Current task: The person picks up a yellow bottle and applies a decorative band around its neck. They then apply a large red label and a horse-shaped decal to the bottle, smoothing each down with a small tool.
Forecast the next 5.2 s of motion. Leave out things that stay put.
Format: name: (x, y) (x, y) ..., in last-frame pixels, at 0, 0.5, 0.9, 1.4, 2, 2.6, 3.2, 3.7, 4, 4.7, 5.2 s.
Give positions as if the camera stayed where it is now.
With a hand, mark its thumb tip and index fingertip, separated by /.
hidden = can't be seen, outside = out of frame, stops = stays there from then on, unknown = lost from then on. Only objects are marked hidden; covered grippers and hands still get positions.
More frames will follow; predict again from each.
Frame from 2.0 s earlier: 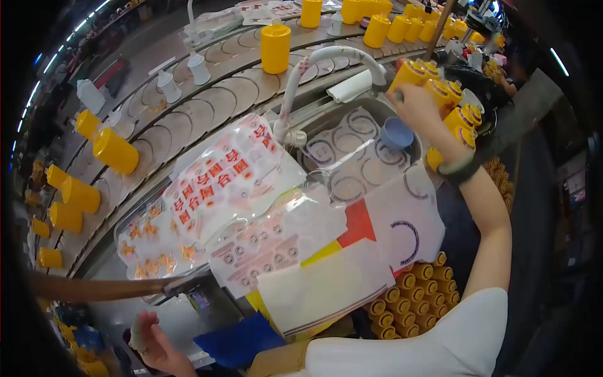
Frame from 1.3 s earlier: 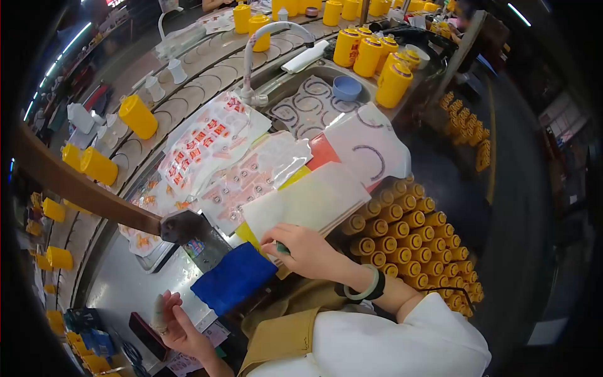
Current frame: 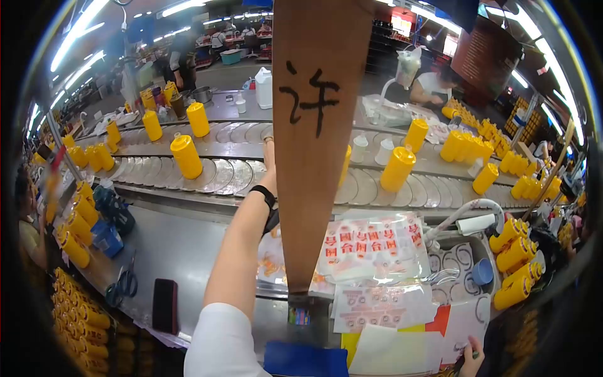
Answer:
yellow embossed bottle: hidden (240, 237) (302, 358) (314, 349) (310, 344) (310, 342) (306, 338) (311, 337) stops
purple patterned decal band: hidden hidden hidden hidden hidden (370, 304) (328, 310) (327, 309) (326, 309) (316, 312) (313, 311)
small green scraper: (473, 355) (440, 338) (402, 338) (441, 324) (420, 318) (397, 311) (354, 309) (353, 306) (353, 307) (362, 308) (343, 329)
left hand: (293, 142)/(273, 136) (234, 222)/(220, 197) (285, 329)/(311, 321) (315, 322)/(321, 319) (311, 343)/(299, 319) (320, 347)/(297, 309) (326, 344)/(294, 308) (325, 341)/(304, 311) (323, 340)/(300, 308) (316, 340)/(302, 313) (326, 342)/(308, 311)
right hand: (466, 347)/(470, 336) (438, 323)/(438, 310) (388, 325)/(392, 302) (432, 312)/(437, 295) (441, 282)/(444, 274) (377, 306)/(383, 284) (333, 309)/(334, 287) (335, 308)/(333, 284) (334, 310)/(331, 285) (344, 311)/(343, 290) (323, 324)/(317, 311)

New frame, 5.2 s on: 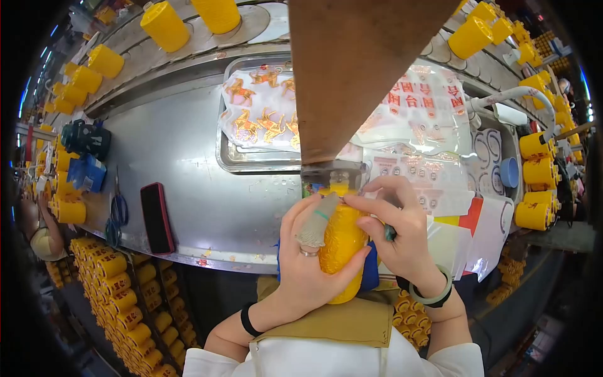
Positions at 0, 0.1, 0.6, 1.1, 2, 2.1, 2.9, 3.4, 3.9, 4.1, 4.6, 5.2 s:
purple patterned decal band: (342, 200) (342, 200) (343, 200) (356, 199) (362, 198) (363, 197) (356, 201) (342, 201) stops
small green scraper: (388, 231) (389, 231) (408, 205) (399, 197) (395, 226) (395, 225) (410, 195) (392, 228) (407, 220) (393, 236) stops
left hand: (362, 249)/(336, 202) (360, 248)/(336, 202) (352, 249)/(323, 201) (357, 247)/(341, 204) (355, 247)/(336, 205) (354, 247)/(336, 204) (351, 248)/(328, 204) (346, 246)/(334, 203) (337, 249)/(314, 202) (356, 253)/(332, 205) (357, 253)/(336, 204) (350, 251)/(330, 200)
right hand: (357, 220)/(350, 200) (358, 220)/(350, 201) (384, 195)/(381, 190) (366, 188)/(369, 180) (382, 187)/(382, 167) (382, 186)/(383, 172) (384, 203)/(381, 199) (361, 219)/(352, 200) (377, 210)/(376, 195) (359, 227)/(354, 210) (361, 224)/(358, 204) (358, 221)/(360, 201)

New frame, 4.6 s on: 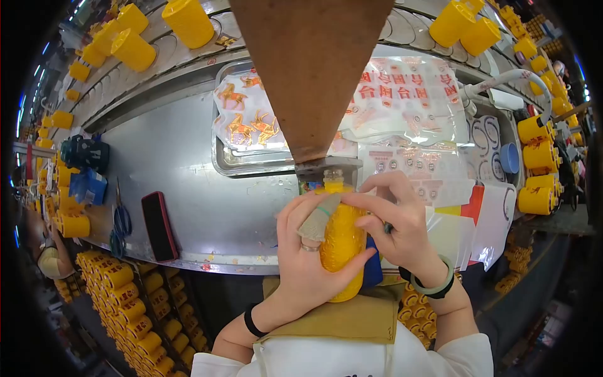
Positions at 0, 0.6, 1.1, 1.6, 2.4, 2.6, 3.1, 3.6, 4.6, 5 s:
small green scraper: (387, 227) (390, 225) (401, 218) (406, 222) (385, 231) (385, 231) (385, 230) (406, 229) (365, 308) (391, 239)
left hand: (355, 248)/(329, 200) (349, 247)/(323, 197) (339, 250)/(308, 198) (342, 248)/(309, 196) (340, 245)/(317, 200) (341, 246)/(318, 199) (341, 246)/(321, 199) (317, 239)/(310, 191) (276, 209)/(308, 182) (300, 225)/(308, 178)
right hand: (357, 219)/(352, 199) (354, 216)/(354, 196) (368, 205)/(366, 193) (377, 207)/(371, 193) (356, 221)/(348, 198) (356, 219)/(349, 198) (356, 218)/(350, 199) (383, 212)/(377, 186) (361, 287)/(352, 256) (352, 240)/(365, 197)

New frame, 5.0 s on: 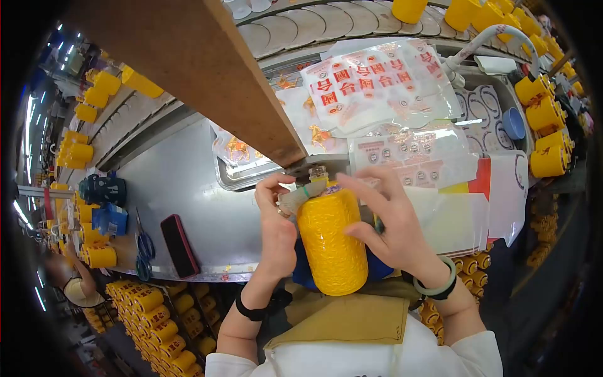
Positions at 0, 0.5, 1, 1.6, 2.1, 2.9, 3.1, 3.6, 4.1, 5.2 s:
yellow embossed bottle: (332, 238) (332, 237) (334, 238) (331, 237) (330, 236) (329, 238) (331, 238) (331, 238) (331, 238) (346, 244)
small green scraper: (379, 224) (388, 263) hidden hidden hidden hidden hidden (364, 297) (365, 289) hidden
left hand: (280, 220)/(294, 178) (290, 219)/(299, 179) (273, 200)/(307, 180) (305, 232)/(313, 194) (285, 201)/(308, 182) (263, 195)/(293, 179) (270, 197)/(296, 178) (273, 194)/(299, 178) (275, 195)/(297, 179) (338, 222)/(319, 176)
right hand: (341, 230)/(345, 187) (355, 287)/(361, 219) (366, 273)/(356, 236) (357, 272)/(363, 221) (366, 278)/(358, 235) (369, 274)/(364, 229) (364, 262)/(361, 221) (361, 285)/(353, 239) (372, 279)/(366, 227) (397, 270)/(405, 250)

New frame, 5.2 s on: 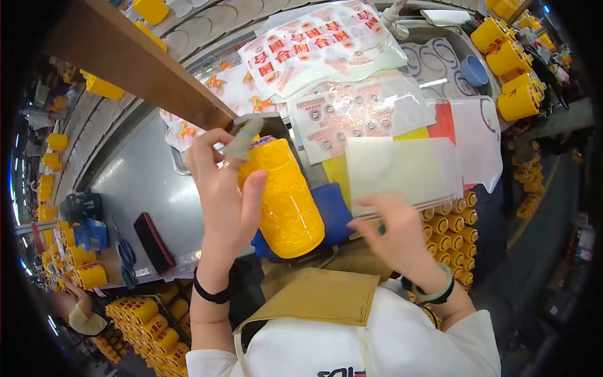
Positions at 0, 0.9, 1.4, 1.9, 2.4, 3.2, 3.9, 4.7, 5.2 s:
purple patterned decal band: (265, 140) (253, 142) (250, 147) (247, 150) (247, 150) (248, 148) stops
thin gold decal strip: hidden (392, 200) (350, 216) (303, 261) (306, 250) (307, 249) (307, 248) stops
small green scraper: hidden (420, 203) (392, 221) (355, 256) (359, 239) (357, 235) (359, 233) stops
left hand: (265, 171)/(244, 131) (301, 235)/(248, 203) (304, 243)/(247, 212) (300, 248)/(248, 218) unknown
right hand: (359, 224)/(362, 201) (410, 197)/(411, 194) (361, 224)/(365, 221) (315, 261)/(320, 257) (324, 244)/(330, 242) (323, 240)/(329, 239) (326, 239)/(331, 238) stops

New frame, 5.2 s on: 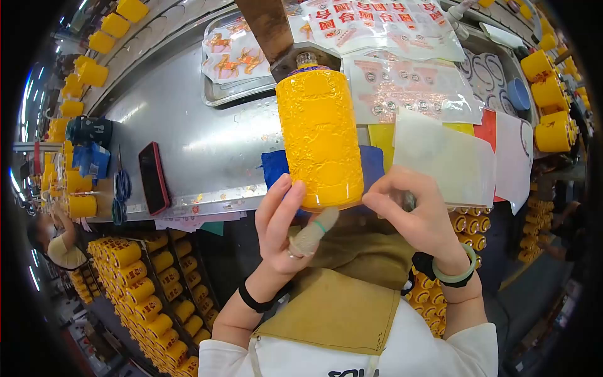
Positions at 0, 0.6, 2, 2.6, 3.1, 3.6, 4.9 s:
small green scraper: (407, 201) (412, 199) (405, 203) (405, 201) (405, 195) (395, 197) (413, 220)
left hand: (314, 206)/(323, 204) (323, 210)/(331, 206) (326, 207)/(334, 198) (321, 204)/(301, 186) (321, 206)/(328, 205) (315, 206)/(304, 189) (330, 199)/(350, 199)
right hand: (368, 201)/(371, 200) (373, 198)/(374, 198) (365, 203)/(367, 201) (364, 202)/(369, 199) (368, 195)/(374, 195) (355, 197)/(368, 188) (422, 163)/(395, 167)

